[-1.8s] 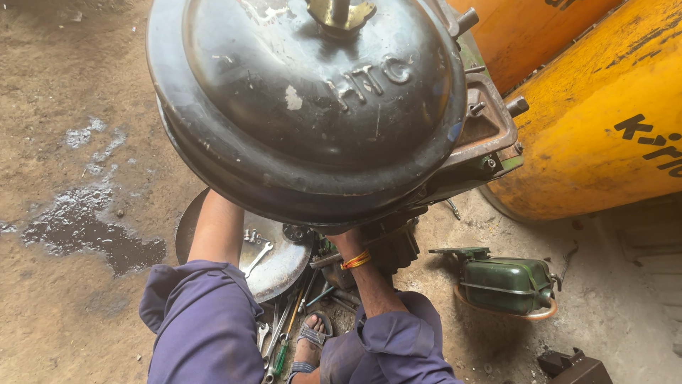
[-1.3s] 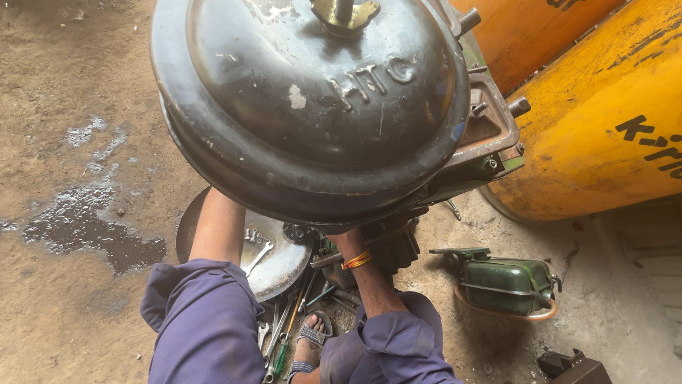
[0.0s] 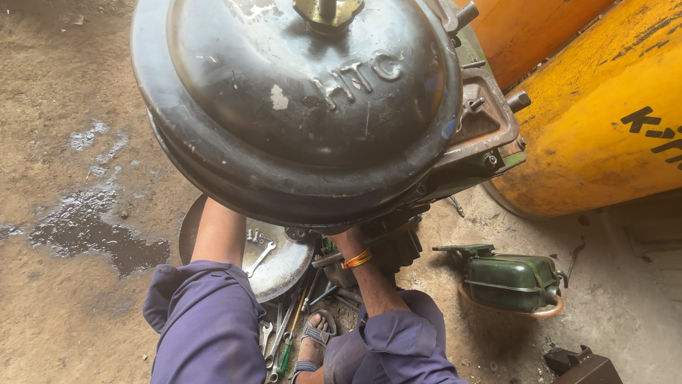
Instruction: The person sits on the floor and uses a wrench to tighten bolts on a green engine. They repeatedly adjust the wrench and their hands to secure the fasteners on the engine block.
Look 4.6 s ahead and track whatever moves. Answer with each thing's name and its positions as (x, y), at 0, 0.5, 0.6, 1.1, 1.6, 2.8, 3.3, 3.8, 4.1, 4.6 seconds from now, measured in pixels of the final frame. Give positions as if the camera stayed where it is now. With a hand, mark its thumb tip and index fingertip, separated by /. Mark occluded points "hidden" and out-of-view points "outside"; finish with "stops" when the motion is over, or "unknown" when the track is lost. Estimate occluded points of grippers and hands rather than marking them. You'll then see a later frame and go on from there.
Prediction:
left hand: (274, 111)/(269, 97) (274, 116)/(270, 103) (275, 117)/(271, 104) (272, 125)/(268, 112) (243, 212)/(243, 210) (281, 309)/(275, 311) (265, 267)/(257, 265) (281, 284)/(276, 293) (265, 308)/(262, 321) (282, 307)/(278, 317)
right hand: (310, 210)/(323, 202) (307, 212)/(323, 200) (307, 212)/(324, 199) (308, 207)/(316, 192) (308, 194)/(315, 181) (299, 191)/(304, 188) (298, 199)/(302, 193) (322, 201)/(331, 192) (320, 205)/(320, 202) (323, 208)/(323, 201)

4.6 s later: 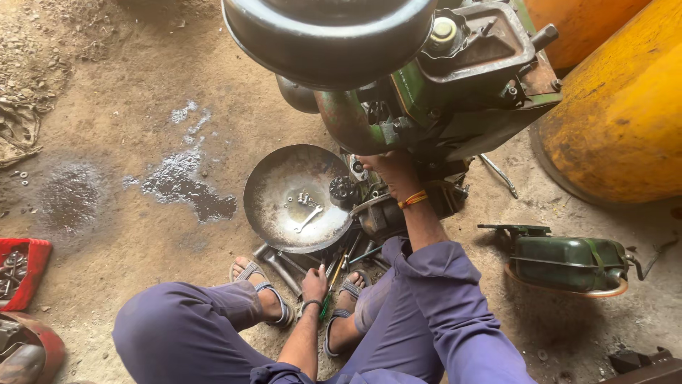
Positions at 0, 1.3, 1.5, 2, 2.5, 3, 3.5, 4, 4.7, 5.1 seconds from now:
left hand: (324, 257)/(320, 268) (332, 263)/(326, 269) (333, 265)/(326, 272) (339, 271)/(332, 277) stops

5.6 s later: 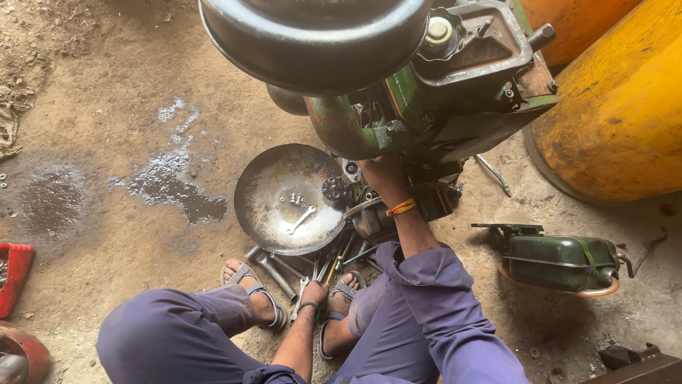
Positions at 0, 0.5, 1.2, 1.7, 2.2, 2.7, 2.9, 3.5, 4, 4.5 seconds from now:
left hand: (332, 279)/(325, 283) (331, 279)/(324, 283) (292, 175)/(301, 177) (335, 269)/(322, 259) (329, 258)/(316, 254) (328, 253)/(312, 254) (327, 257)/(307, 256) (332, 261)/(315, 256) (334, 265)/(318, 260) (335, 267)/(320, 263)
right hand: (352, 150)/(357, 159) (351, 151)/(356, 166) (354, 146)/(355, 153) (346, 155)/(355, 149) (347, 157)/(354, 148) (347, 160)/(352, 150) (343, 161)/(350, 151) stops

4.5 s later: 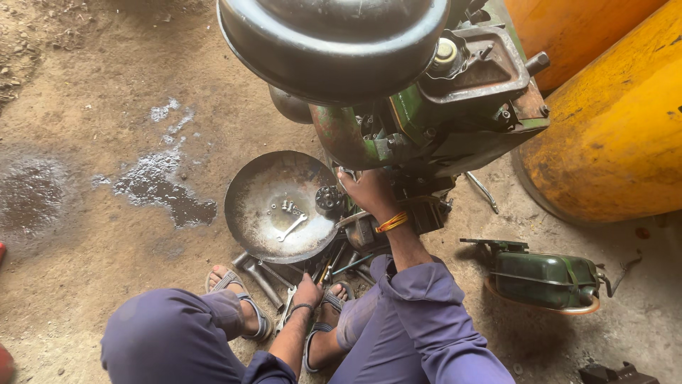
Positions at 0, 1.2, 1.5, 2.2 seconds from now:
right hand: (339, 174)/(346, 164) (339, 175)/(346, 161) (340, 175)/(347, 163) (351, 168)/(364, 162)

